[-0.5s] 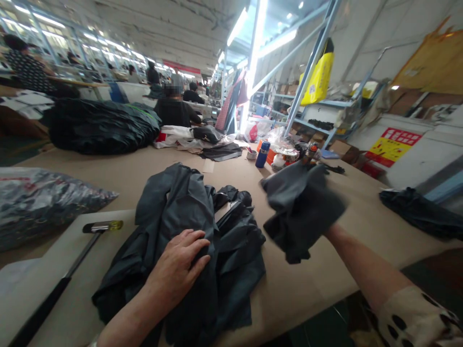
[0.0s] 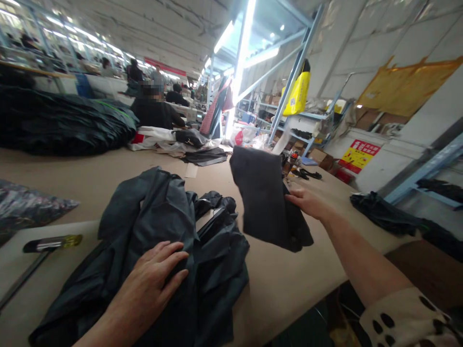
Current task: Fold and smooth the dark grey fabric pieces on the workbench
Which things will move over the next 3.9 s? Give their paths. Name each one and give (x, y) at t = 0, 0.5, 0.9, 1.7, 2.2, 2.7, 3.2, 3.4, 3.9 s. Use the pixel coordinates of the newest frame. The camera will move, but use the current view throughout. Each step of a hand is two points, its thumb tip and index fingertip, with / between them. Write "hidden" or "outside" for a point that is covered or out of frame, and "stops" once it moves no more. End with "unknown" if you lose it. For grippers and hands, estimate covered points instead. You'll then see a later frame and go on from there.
dark grey zippered fabric pouch: hidden hidden hidden (206, 234) (207, 217) (208, 225) (222, 254) (238, 202) (224, 213)
left hand: (184, 274)/(186, 258) (152, 258)/(158, 251) (130, 253)/(130, 241) (149, 256)/(154, 248) (177, 255)/(173, 261) (168, 256)/(174, 250) (208, 224)/(206, 226) (190, 193)/(187, 203) (217, 225)/(219, 237)

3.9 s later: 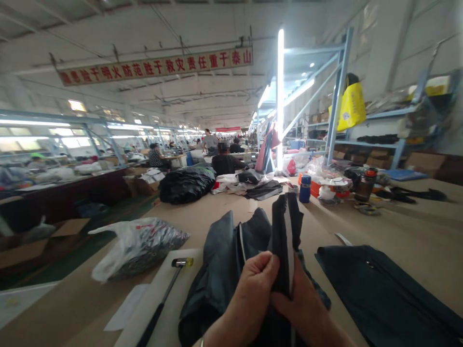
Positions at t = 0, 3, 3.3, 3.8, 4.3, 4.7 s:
dark grey zippered fabric pouch: (287, 246) (269, 333) (270, 316) (241, 311) (310, 285) (322, 250)
left hand: (282, 257)/(286, 270) (248, 320)/(255, 324) (251, 296)/(248, 296) (261, 280)/(252, 285) (252, 294)/(252, 275) (250, 295)/(249, 273)
right hand: (272, 288)/(277, 248) (309, 298)/(288, 291) (294, 303)/(278, 308) (277, 286)/(279, 299) (308, 251)/(319, 261) (337, 227)/(335, 233)

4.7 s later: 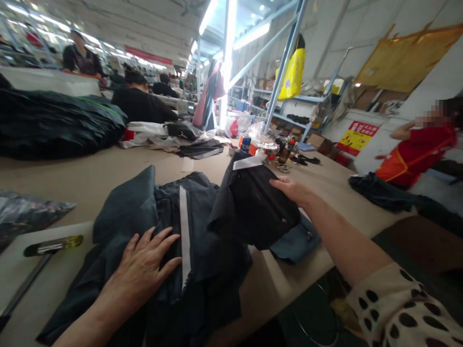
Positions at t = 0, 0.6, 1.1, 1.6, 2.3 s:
dark grey zippered fabric pouch: (253, 202) (280, 208) (252, 211) stops
left hand: (176, 259)/(176, 238) (174, 261)/(174, 239) (174, 265)/(177, 243) (178, 275)/(177, 246) (166, 264)/(166, 242)
right hand: (266, 182)/(264, 188) (302, 186)/(298, 178) (220, 231)/(216, 224) (199, 233)/(182, 226) (200, 220)/(191, 219)

